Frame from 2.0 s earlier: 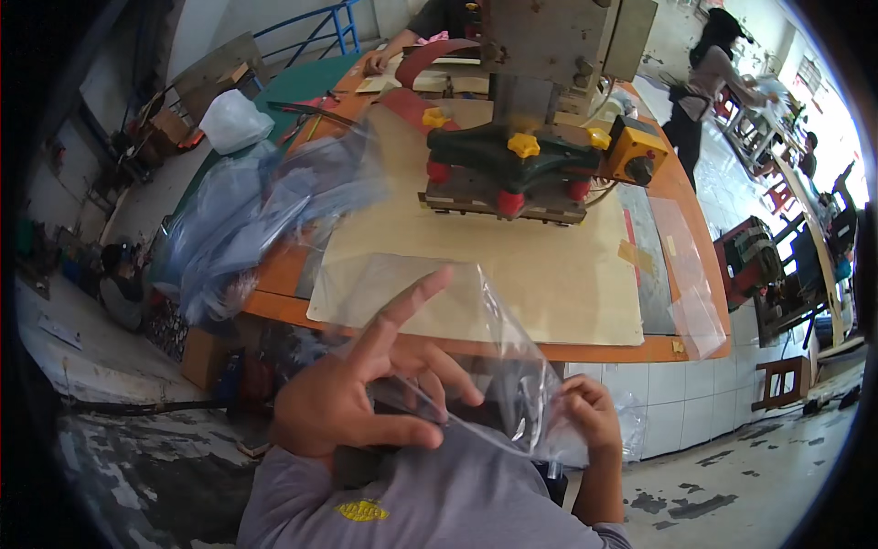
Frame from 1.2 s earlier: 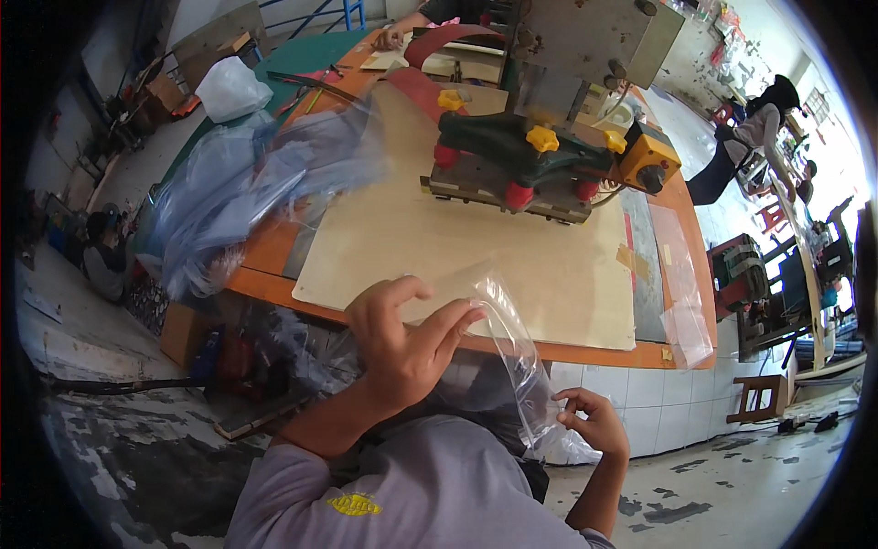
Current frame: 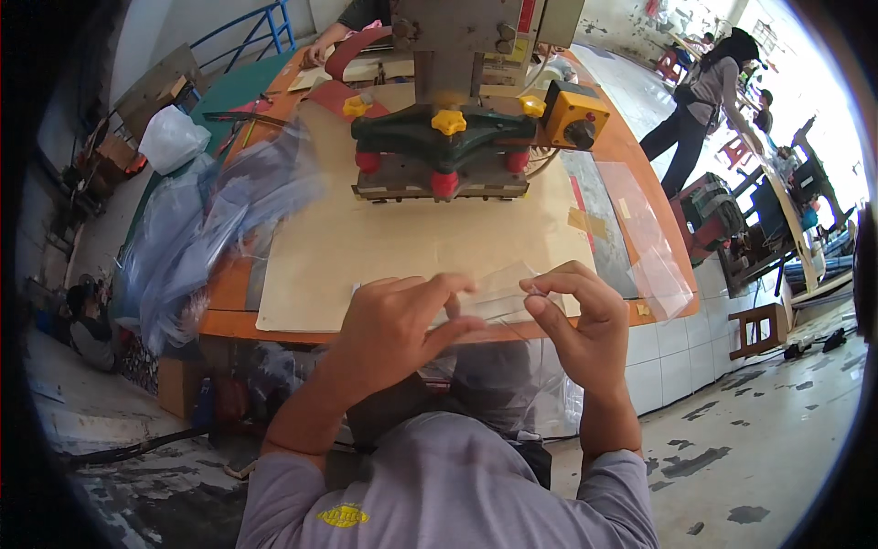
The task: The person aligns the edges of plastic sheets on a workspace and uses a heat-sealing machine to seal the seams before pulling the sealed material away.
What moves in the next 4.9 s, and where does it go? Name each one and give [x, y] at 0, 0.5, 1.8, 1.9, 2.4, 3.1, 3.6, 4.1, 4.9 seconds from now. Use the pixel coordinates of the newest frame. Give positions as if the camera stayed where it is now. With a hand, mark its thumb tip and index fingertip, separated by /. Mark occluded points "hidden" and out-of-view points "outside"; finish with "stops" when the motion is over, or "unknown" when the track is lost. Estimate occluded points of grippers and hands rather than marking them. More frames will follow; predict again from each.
clear plastic bag: [473, 343] [485, 342] [472, 338] [471, 338] [470, 335] [457, 325] [466, 314] [465, 316] [475, 356]
left hand: [474, 316]/[469, 285] [474, 317]/[470, 303] [396, 273]/[399, 275] [394, 271]/[399, 276] [384, 258]/[392, 267] [356, 244]/[370, 253] [341, 239]/[356, 248] [340, 241]/[355, 249] [383, 310]/[383, 306]
right hand: [524, 300]/[528, 287] [537, 288]/[540, 283] [571, 258]/[566, 262] [571, 258]/[565, 262] [572, 258]/[564, 259] [577, 251]/[568, 250] [579, 243]/[569, 247] [582, 237]/[571, 245] [568, 310]/[569, 312]

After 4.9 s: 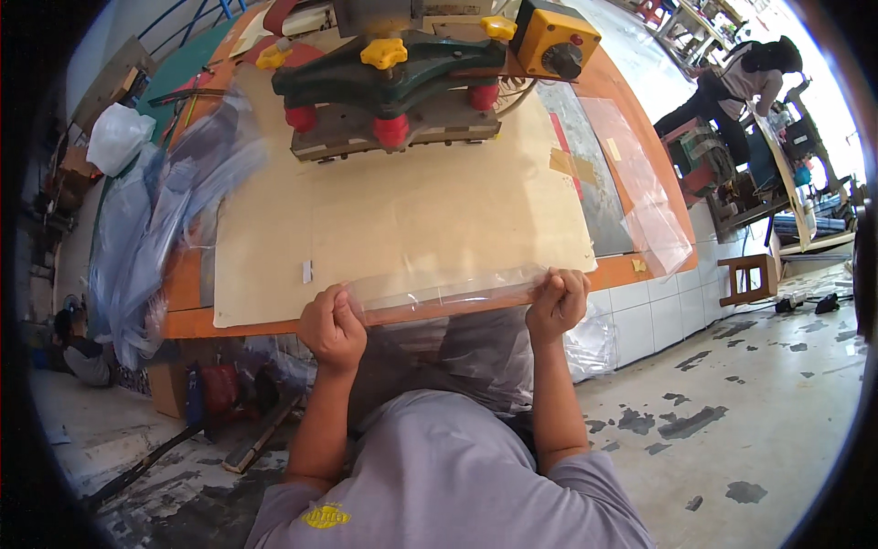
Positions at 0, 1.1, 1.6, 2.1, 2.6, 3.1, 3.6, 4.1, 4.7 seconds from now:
clear plastic bag: [450, 329] [439, 306] [419, 301] [425, 273] [430, 262] [432, 263] [426, 267] [419, 268] [413, 261]
left hand: [340, 286]/[341, 281] [271, 244]/[288, 247] [266, 230]/[284, 230] [282, 206]/[302, 191] [285, 188]/[313, 176] [277, 186]/[300, 176] [264, 193]/[284, 182] [251, 201]/[268, 186] [266, 194]/[284, 189]
right hand: [554, 269]/[555, 269] [579, 230]/[571, 238] [582, 200]/[564, 209] [607, 186]/[587, 193] [616, 172]/[596, 182] [605, 170]/[585, 175] [595, 167]/[573, 175] [577, 177]/[566, 178] [558, 160]/[543, 176]

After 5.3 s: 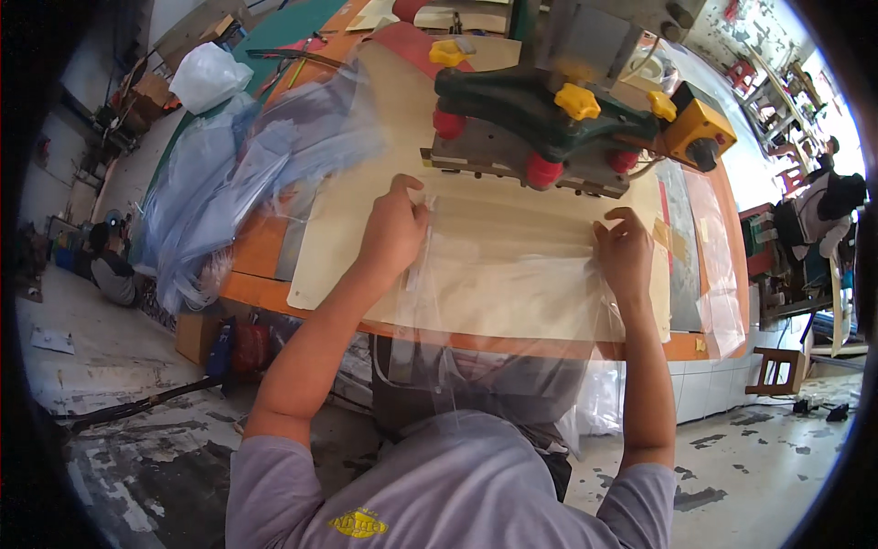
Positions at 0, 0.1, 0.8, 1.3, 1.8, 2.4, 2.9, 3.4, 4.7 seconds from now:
clear plastic bag: [502, 305] [504, 304] [501, 297] [502, 291] [513, 286] stops
left hand: [422, 200]/[419, 201] [423, 200]/[421, 199] [430, 226]/[422, 209] [430, 226]/[424, 211] [439, 206]/[433, 194] [438, 198]/[433, 189] [448, 196]/[441, 186] [436, 198]/[431, 190] [443, 188]/[437, 179]
right hand: [601, 222]/[606, 219] [600, 224]/[607, 221] [603, 237]/[602, 229] [607, 243]/[606, 231] [615, 234]/[606, 213] [616, 229]/[609, 210] [622, 228]/[617, 212] [615, 224]/[613, 213] [618, 214]/[612, 202]

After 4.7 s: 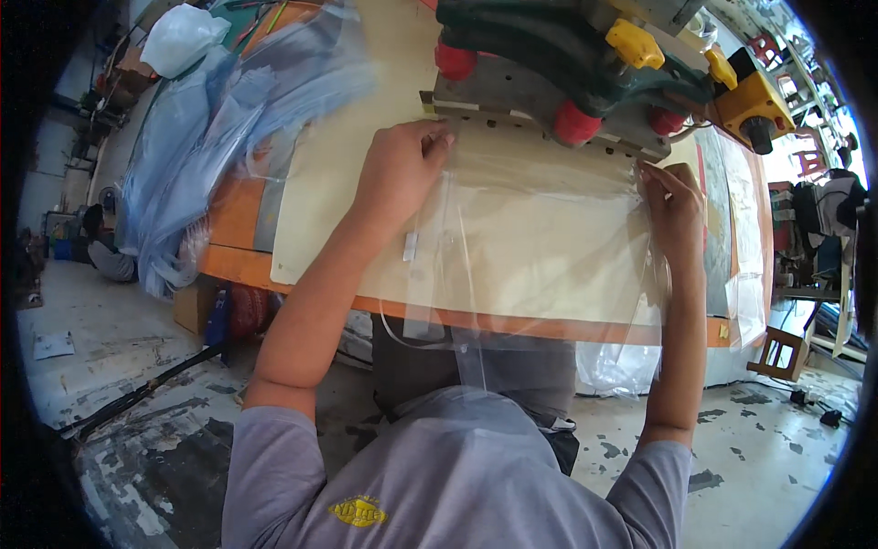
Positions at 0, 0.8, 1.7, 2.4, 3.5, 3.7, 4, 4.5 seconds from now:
left hand: [450, 134]/[443, 123] [451, 133]/[444, 121] [359, 288]/[325, 262] stops
right hand: [652, 177]/[646, 162] [652, 178]/[646, 161] [651, 313]/[683, 316] [642, 313]/[670, 311] [645, 323]/[674, 312] [646, 329]/[675, 311] [647, 330]/[675, 311] [643, 319]/[675, 313]

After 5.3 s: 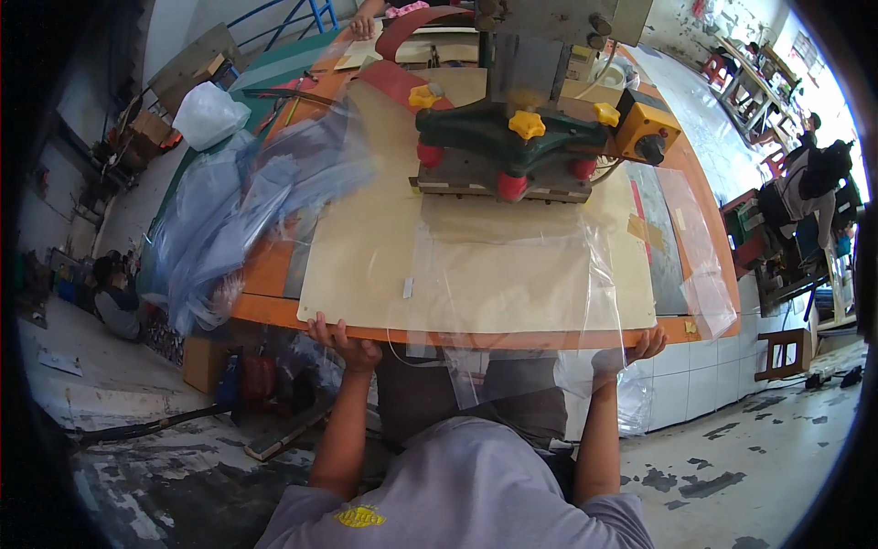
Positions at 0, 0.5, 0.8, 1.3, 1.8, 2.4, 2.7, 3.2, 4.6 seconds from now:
clear plastic bag: [510, 291] [510, 291] [510, 291] [510, 291] [509, 289] [520, 307] [545, 308] [543, 316] [556, 322]
left hand: [366, 338]/[340, 315] [367, 334]/[340, 313] [366, 335]/[340, 315] [365, 339]/[338, 316] [363, 337]/[336, 315] [402, 251]/[388, 227] [456, 239]/[459, 227] [454, 251]/[439, 198] [563, 450]/[562, 424]
right hand: [611, 325]/[645, 326] [614, 325]/[647, 327] [617, 326]/[646, 325] [660, 330]/[667, 309] [604, 236]/[608, 236] [645, 281]/[638, 274] [687, 296]/[679, 289] [685, 303]/[675, 296] [696, 288]/[700, 267]

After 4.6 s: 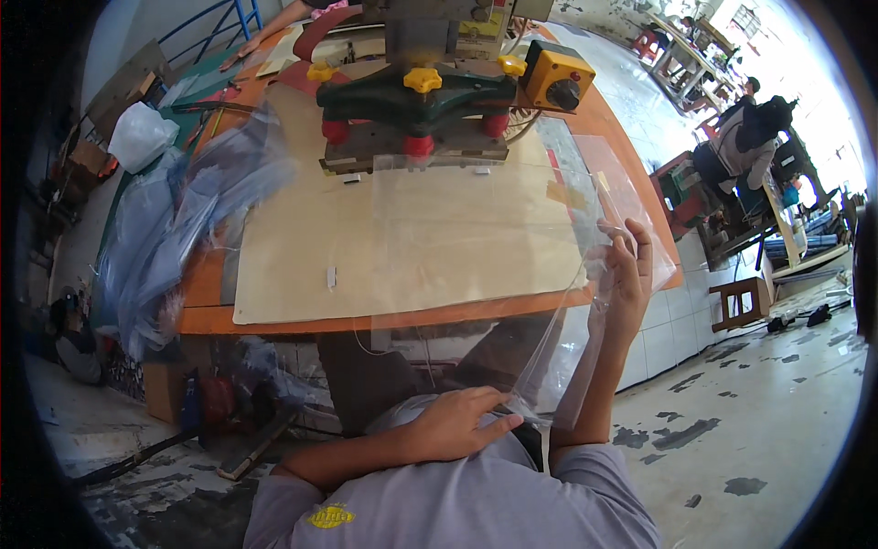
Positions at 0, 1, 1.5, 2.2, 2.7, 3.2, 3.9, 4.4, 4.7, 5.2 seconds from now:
clear plastic bag: [480, 288] [485, 310] [414, 364] [357, 361] [411, 373] [404, 373] [421, 381] [455, 364] [454, 380] [453, 374]
left hand: [514, 417]/[509, 393] [466, 453]/[482, 408] [281, 445]/[298, 433] [275, 333]/[276, 313] [443, 354]/[428, 342] [417, 360]/[406, 346] [423, 372]/[416, 344] [485, 326]/[499, 298] [491, 335]/[503, 309] [403, 357]/[389, 332]
right hand: [621, 237]/[624, 217] [591, 257]/[611, 223] [546, 310]/[553, 286] [485, 343]/[488, 308] [468, 377]/[474, 373] [451, 371]/[457, 365] [489, 381]/[487, 362] [561, 314]/[542, 288] [502, 329]/[506, 302] [527, 300]/[525, 285]

